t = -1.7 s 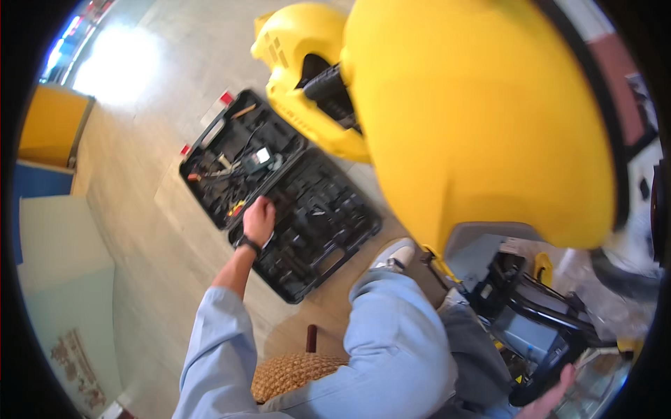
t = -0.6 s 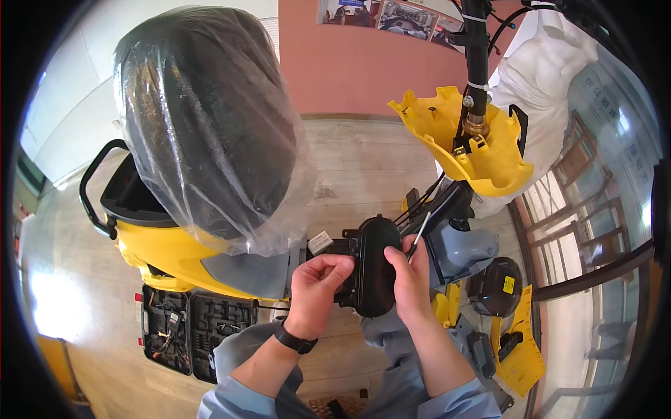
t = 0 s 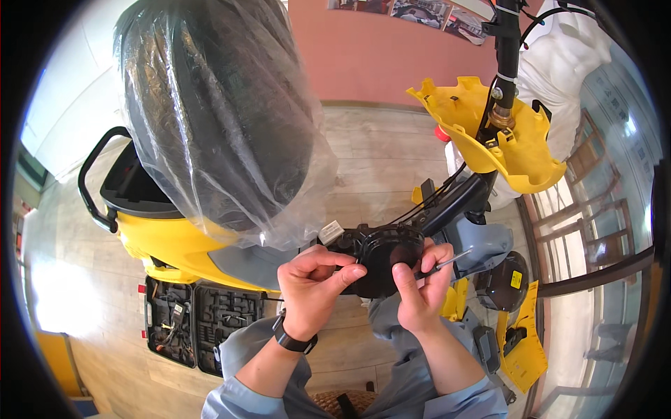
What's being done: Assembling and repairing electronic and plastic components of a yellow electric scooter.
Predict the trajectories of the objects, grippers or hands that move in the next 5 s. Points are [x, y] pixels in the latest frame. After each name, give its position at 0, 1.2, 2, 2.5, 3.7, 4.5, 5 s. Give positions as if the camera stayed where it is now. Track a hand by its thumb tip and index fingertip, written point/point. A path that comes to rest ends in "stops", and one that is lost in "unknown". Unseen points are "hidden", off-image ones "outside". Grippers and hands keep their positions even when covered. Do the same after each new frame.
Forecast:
black oval scooter display unit: [386, 260] [386, 261] [372, 265] [373, 269] [376, 274] [359, 259] [349, 253]
black-handled screwdriver: [432, 270] [430, 273] [417, 261] [424, 260] [414, 256] [383, 271] [387, 272]
left hand: [361, 269]/[350, 261] [360, 269]/[349, 264] [346, 249]/[343, 251] [348, 255]/[345, 258] [382, 282]/[352, 296] [368, 270]/[346, 282] [357, 266]/[334, 272]
right hand: [394, 267]/[424, 264] [393, 274]/[420, 269] [385, 258]/[408, 261] [384, 266]/[411, 266] [416, 242]/[414, 255] [382, 273]/[383, 266] [383, 270]/[385, 263]

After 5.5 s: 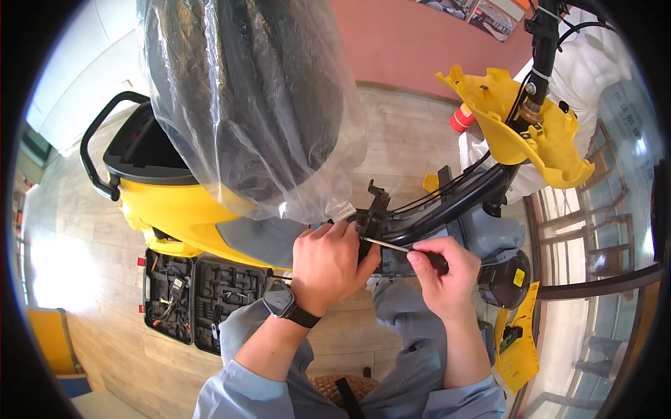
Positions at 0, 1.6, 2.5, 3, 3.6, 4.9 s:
right hand: [411, 255]/[422, 246] [417, 260]/[433, 258] [409, 260]/[425, 253] [406, 258]/[423, 256] [410, 258]/[419, 256] [409, 263]/[416, 260]

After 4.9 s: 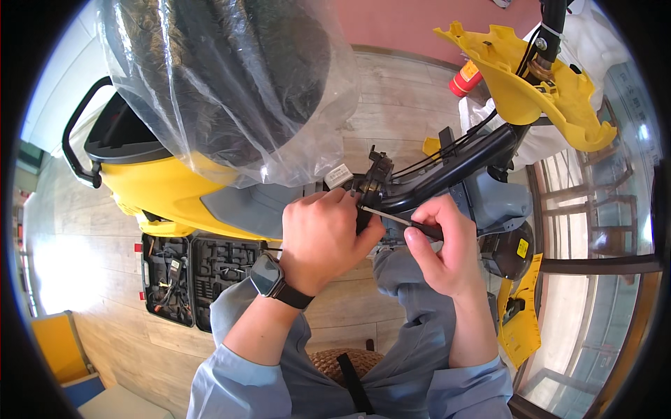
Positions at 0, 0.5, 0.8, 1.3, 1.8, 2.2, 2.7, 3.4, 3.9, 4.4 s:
black oval scooter display unit: [368, 199] [366, 198] [371, 199] [375, 204] [379, 208] [377, 202] [396, 219] [423, 209] [410, 244] [409, 246]
black-handled screwdriver: [415, 225] [412, 226] [412, 228] [408, 235] [413, 236] [422, 228] [448, 196] [470, 197] [443, 211] [438, 210]
left hand: [371, 218]/[347, 218] [369, 216]/[346, 218] [374, 219]/[350, 220] [379, 225]/[353, 225] [386, 229]/[356, 228] [381, 222]/[355, 223] [397, 226]/[395, 233] [343, 189]/[352, 173] [343, 189]/[343, 175] [363, 201]/[348, 192]
right hand: [411, 230]/[418, 226] [404, 227]/[417, 224] [405, 226]/[415, 227] [395, 231]/[404, 227] [396, 232]/[406, 233] [406, 225]/[416, 231] [412, 208]/[436, 206] [429, 205]/[458, 202] [416, 250]/[439, 225] [413, 251]/[434, 227]

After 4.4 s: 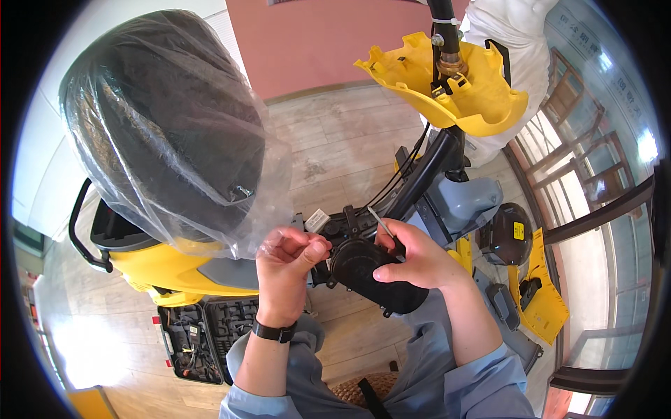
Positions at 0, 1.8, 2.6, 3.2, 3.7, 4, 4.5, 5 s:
black oval scooter display unit: [372, 272] [362, 265] [351, 253] [353, 253] [353, 265] [348, 268] [344, 268] [333, 257]
black-handled screwdriver: [390, 234] [380, 238] [363, 252] [381, 249] [385, 247] [383, 241] [371, 233] [358, 257]
left hand: [319, 245]/[305, 241] [318, 249]/[305, 255] [313, 246]/[297, 253] [319, 246]/[300, 252] [318, 245]/[326, 240] [311, 240]/[325, 233] [305, 237]/[323, 229] [304, 244]/[312, 235]
right hand: [376, 276]/[392, 249] [367, 281]/[389, 254] [363, 268]/[374, 257] [363, 276]/[384, 258] [361, 290]/[387, 262] [355, 282]/[384, 257] [351, 264]/[376, 249] [355, 257]/[361, 254]

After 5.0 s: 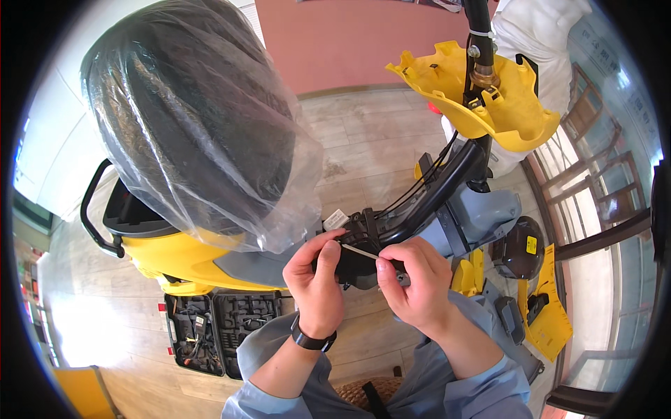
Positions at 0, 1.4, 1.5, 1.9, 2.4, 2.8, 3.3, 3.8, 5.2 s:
black oval scooter display unit: [358, 259] [340, 248] [339, 248] [343, 246] [343, 248] [342, 249] [347, 248] [340, 250] [346, 251]
black-handled screwdriver: [384, 260] [395, 256] [395, 257] [403, 254] [399, 257] [398, 261] [400, 261] [394, 260] [391, 260]
left hand: [329, 244]/[338, 235] [349, 249]/[335, 225] [349, 249]/[336, 226] [352, 251]/[337, 228] [348, 252]/[338, 229] [345, 252]/[337, 228] [349, 253]/[343, 229] [341, 252]/[334, 228] [347, 253]/[343, 232]
right hand: [380, 260]/[387, 257] [393, 259]/[404, 248] [392, 261]/[403, 252] [403, 262]/[417, 243] [395, 264]/[404, 248] [389, 265]/[402, 257] [393, 263]/[403, 255] [385, 266]/[402, 258] [390, 255]/[398, 264]

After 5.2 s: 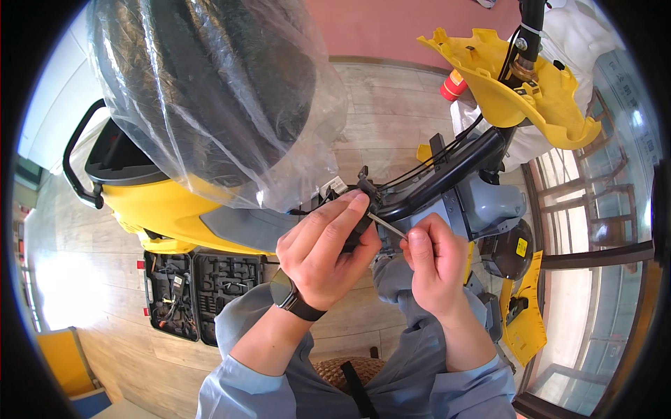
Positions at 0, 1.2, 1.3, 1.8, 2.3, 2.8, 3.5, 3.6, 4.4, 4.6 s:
black oval scooter display unit: [360, 220] [360, 221] [360, 221] [372, 225] [405, 244] [475, 231] [462, 220] [463, 218] [440, 221] [448, 221]
black-handled screwdriver: [405, 237] [402, 240] [402, 240] [440, 226] hidden hidden hidden hidden hidden hidden
small grey oval piece: hidden hidden hidden hidden hidden [207, 323] [227, 323] [232, 324] [236, 327] [236, 327]
left hand: [359, 223]/[363, 197] [358, 223]/[361, 197] [359, 223]/[363, 198] [365, 223]/[361, 192] [377, 245]/[361, 204] [204, 322]/[202, 321] [233, 325]/[225, 325] [236, 327]/[228, 326] [216, 314]/[218, 309] [217, 313]/[218, 310]
right hand: [405, 231]/[410, 242] [401, 239]/[411, 242] [404, 237]/[411, 242] [410, 232]/[421, 237] [424, 245]/[450, 214] [481, 194]/[464, 176] [464, 185]/[455, 190] [469, 188]/[457, 189] [450, 204]/[440, 191] [452, 187]/[445, 189]

